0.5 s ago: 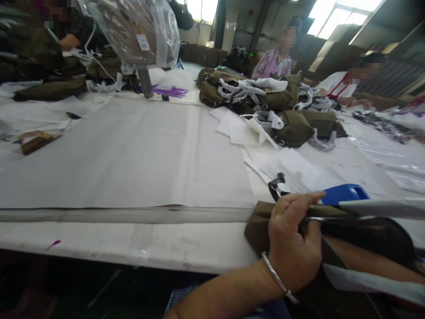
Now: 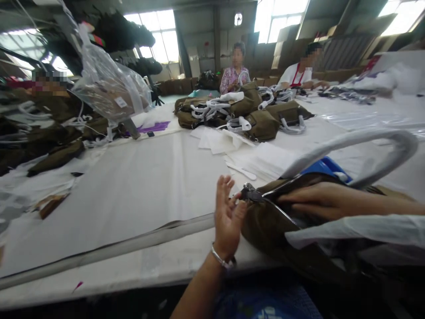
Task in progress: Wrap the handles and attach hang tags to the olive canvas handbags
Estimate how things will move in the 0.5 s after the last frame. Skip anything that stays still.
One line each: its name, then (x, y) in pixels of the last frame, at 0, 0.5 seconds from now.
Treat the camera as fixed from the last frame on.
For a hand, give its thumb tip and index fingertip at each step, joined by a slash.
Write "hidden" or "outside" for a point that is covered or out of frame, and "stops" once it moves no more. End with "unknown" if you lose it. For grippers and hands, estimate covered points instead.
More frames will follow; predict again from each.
olive canvas handbag with wrapped handles: (299, 223) (312, 226)
left hand: (240, 201)/(223, 179) (212, 203)/(206, 193)

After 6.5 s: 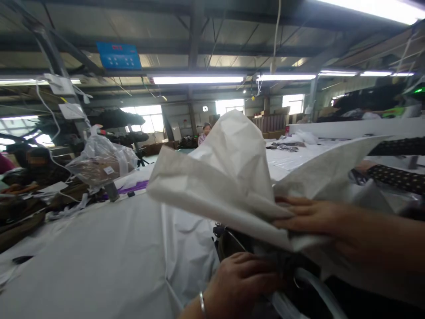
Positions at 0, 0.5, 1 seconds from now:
olive canvas handbag with wrapped handles: (272, 270) (305, 294) (305, 294)
off-white stuffing paper sheet: (266, 195) (260, 227) (260, 223)
left hand: (271, 291)/(292, 285) (268, 276)/(267, 257) (272, 261)/(275, 258)
right hand: (314, 236)/(275, 220) (290, 237)/(269, 222) (258, 257)/(238, 239)

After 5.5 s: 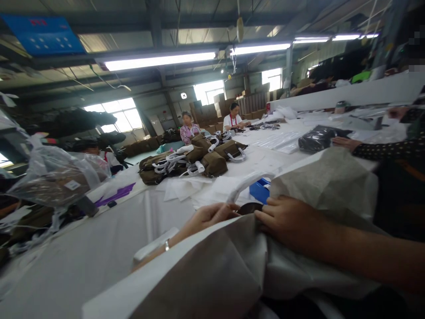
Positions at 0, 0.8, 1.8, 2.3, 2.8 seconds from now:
olive canvas handbag with wrapped handles: hidden (274, 295) (274, 295) (274, 295) (263, 280)
off-white stuffing paper sheet: (266, 253) (270, 243) (249, 237) (235, 229) (258, 221)
right hand: (260, 223)/(262, 223) (258, 198)/(256, 197) (256, 255)/(235, 241) (253, 259)/(233, 228) (262, 236)/(243, 221)

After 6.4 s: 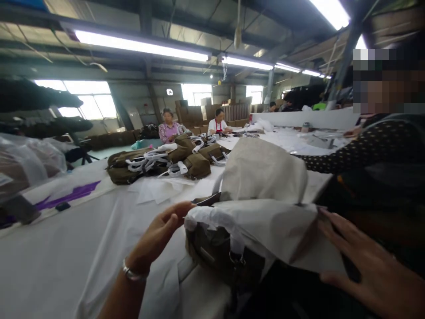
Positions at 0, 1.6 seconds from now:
olive canvas handbag with wrapped handles: (226, 253) (239, 258)
left hand: (187, 211)/(195, 207) (246, 214)/(251, 192)

